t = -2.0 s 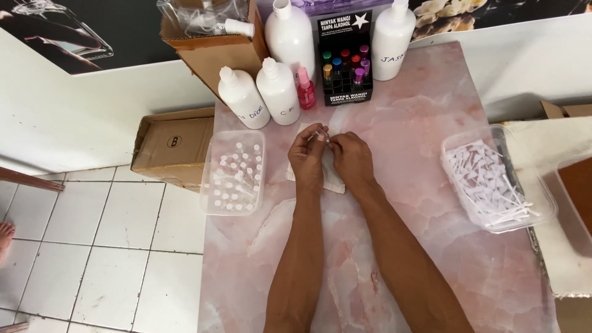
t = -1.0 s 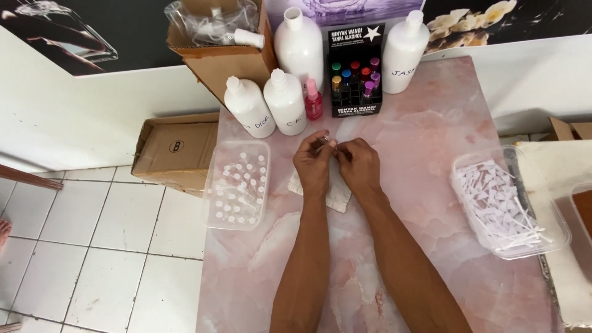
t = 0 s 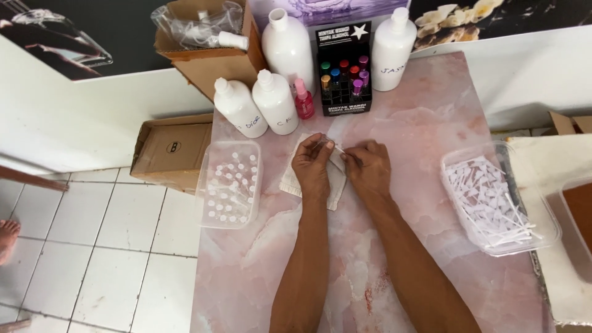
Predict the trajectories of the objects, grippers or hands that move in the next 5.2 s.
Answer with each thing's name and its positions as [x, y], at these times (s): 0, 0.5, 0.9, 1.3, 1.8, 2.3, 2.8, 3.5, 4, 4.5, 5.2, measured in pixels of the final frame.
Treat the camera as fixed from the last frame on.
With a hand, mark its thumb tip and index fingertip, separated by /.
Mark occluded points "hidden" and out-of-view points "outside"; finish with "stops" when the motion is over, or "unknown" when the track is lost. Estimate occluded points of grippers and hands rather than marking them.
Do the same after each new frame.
white cotton swab: [339, 150] [337, 151] [331, 151] [328, 152] [328, 147] [332, 147] [329, 152] stops
right hand: [343, 155]/[344, 153] [345, 156]/[341, 156] [337, 157]/[336, 153] [334, 157]/[329, 155] [335, 156]/[332, 151] [339, 152]/[337, 154] [335, 155]/[333, 153] [332, 160]/[332, 153] stops

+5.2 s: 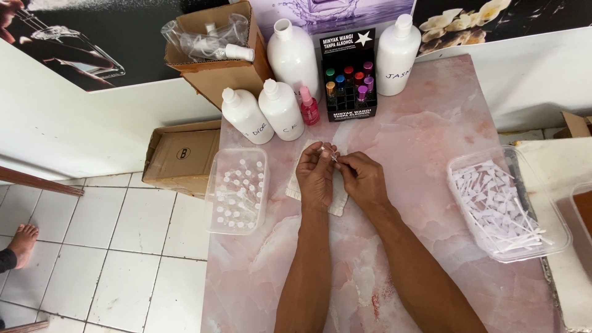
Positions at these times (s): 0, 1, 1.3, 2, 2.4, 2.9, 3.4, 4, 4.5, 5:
small clear glass vial: [327, 152] [318, 153] [331, 154] [340, 155] [337, 154] [330, 157] [328, 155] [334, 157] [333, 156] [333, 150]
white cotton swab: [334, 158] [328, 160] [341, 157] [359, 151] [354, 152] [347, 155] [340, 154] [346, 154] [345, 153] [348, 150]
left hand: [330, 151]/[322, 144] [315, 153]/[308, 145] [328, 156]/[322, 145] [339, 158]/[332, 157] [331, 156]/[327, 150] [322, 153]/[322, 148] [324, 157]/[321, 148] [331, 160]/[327, 152] [331, 160]/[327, 151] [330, 157]/[324, 147]
right hand: [338, 162]/[334, 161] [333, 168]/[331, 166] [345, 157]/[345, 153] [365, 146]/[369, 147] [358, 150]/[362, 151] [350, 155]/[353, 151] [346, 155]/[345, 150] [351, 152]/[349, 146] [350, 150]/[349, 145] [355, 149]/[357, 147]

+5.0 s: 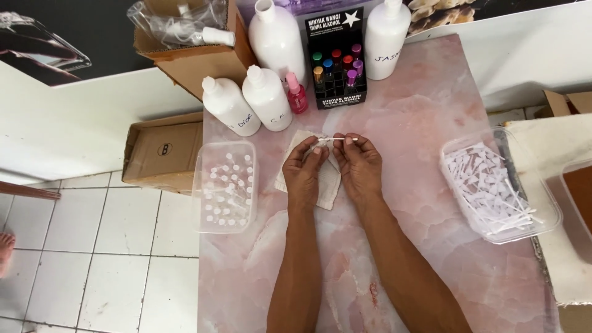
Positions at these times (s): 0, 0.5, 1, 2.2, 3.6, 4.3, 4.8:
small clear glass vial: [323, 140] [323, 145] [320, 143] [298, 151] [300, 147] stops
white cotton swab: [339, 139] [337, 141] [337, 141] [313, 155] [311, 152] [308, 153] [317, 152]
left hand: [320, 148]/[314, 138] [314, 146]/[316, 143] [318, 150]/[313, 139] [302, 147]/[292, 141] stops
right hand: [346, 138]/[348, 136] [343, 139]/[345, 137] [342, 140]/[345, 135] [321, 161]/[318, 159] [323, 156]/[317, 153] [318, 161]/[310, 160] [334, 149]/[324, 150]

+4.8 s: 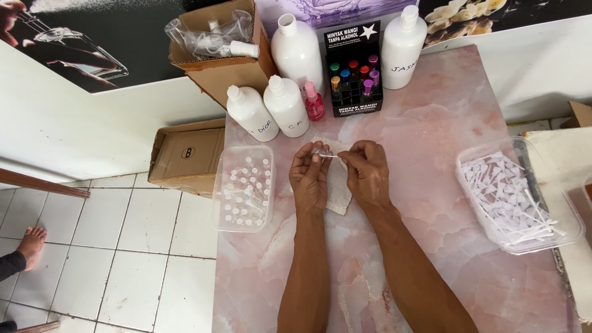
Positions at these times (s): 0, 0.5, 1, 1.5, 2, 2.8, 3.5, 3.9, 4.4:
small clear glass vial: [319, 153] [315, 152] [317, 152] [332, 153] [323, 153] [320, 158] [318, 153] stops
white cotton swab: [332, 156] [330, 156] [352, 145] [360, 146] [334, 154] [331, 160] [331, 160] stops
right hand: [348, 154]/[339, 154] [340, 162]/[336, 160] [351, 157]/[351, 152] [346, 150]/[355, 147] [338, 157]/[335, 153] [343, 163]/[330, 158] [336, 160]/[330, 157] [345, 153]/[338, 154] [336, 163]/[333, 162]

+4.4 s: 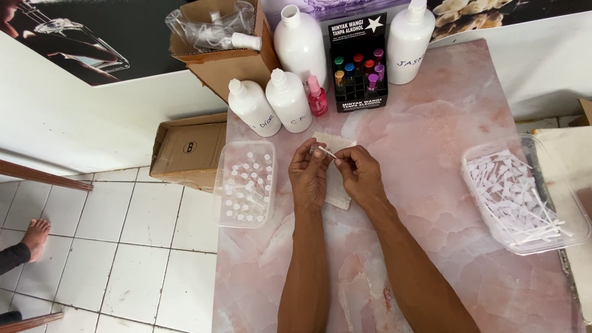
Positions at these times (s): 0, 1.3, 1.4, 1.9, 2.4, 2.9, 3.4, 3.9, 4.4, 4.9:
right hand: [338, 160]/[335, 158] [335, 162]/[328, 157] [336, 162]/[331, 157] [340, 157]/[332, 157] [333, 163]/[330, 160] [330, 170]/[328, 166] [336, 159]/[329, 159] [338, 159]/[330, 159] [331, 163]/[326, 156] [341, 156]/[335, 152]

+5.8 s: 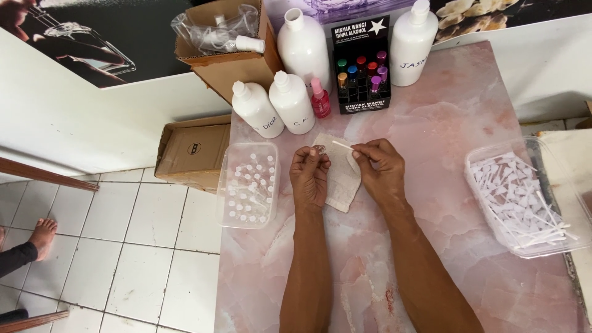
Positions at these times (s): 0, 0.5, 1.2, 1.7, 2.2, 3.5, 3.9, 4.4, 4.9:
small clear glass vial: [319, 150] [319, 151] [326, 154] [323, 149] [325, 151] [330, 152] [325, 152] [334, 154] [338, 159]
white cotton swab: [345, 146] [338, 153] [337, 155] [339, 148] [343, 148] [345, 152] [375, 154] stops
left hand: [314, 148]/[310, 149] [313, 147]/[313, 145] [327, 149]/[325, 147] [319, 153]/[318, 143] [317, 147]/[321, 144] [329, 147]/[329, 147] [329, 154]/[320, 137] [342, 160]/[335, 148] [340, 165]/[339, 154]
right hand: [355, 152]/[351, 147] [349, 156]/[345, 152] [345, 158]/[341, 157] [355, 154]/[349, 150] [359, 152]/[352, 149] [360, 158]/[356, 155] [389, 165]/[385, 161] [350, 159]/[349, 152] [360, 158]/[364, 158]

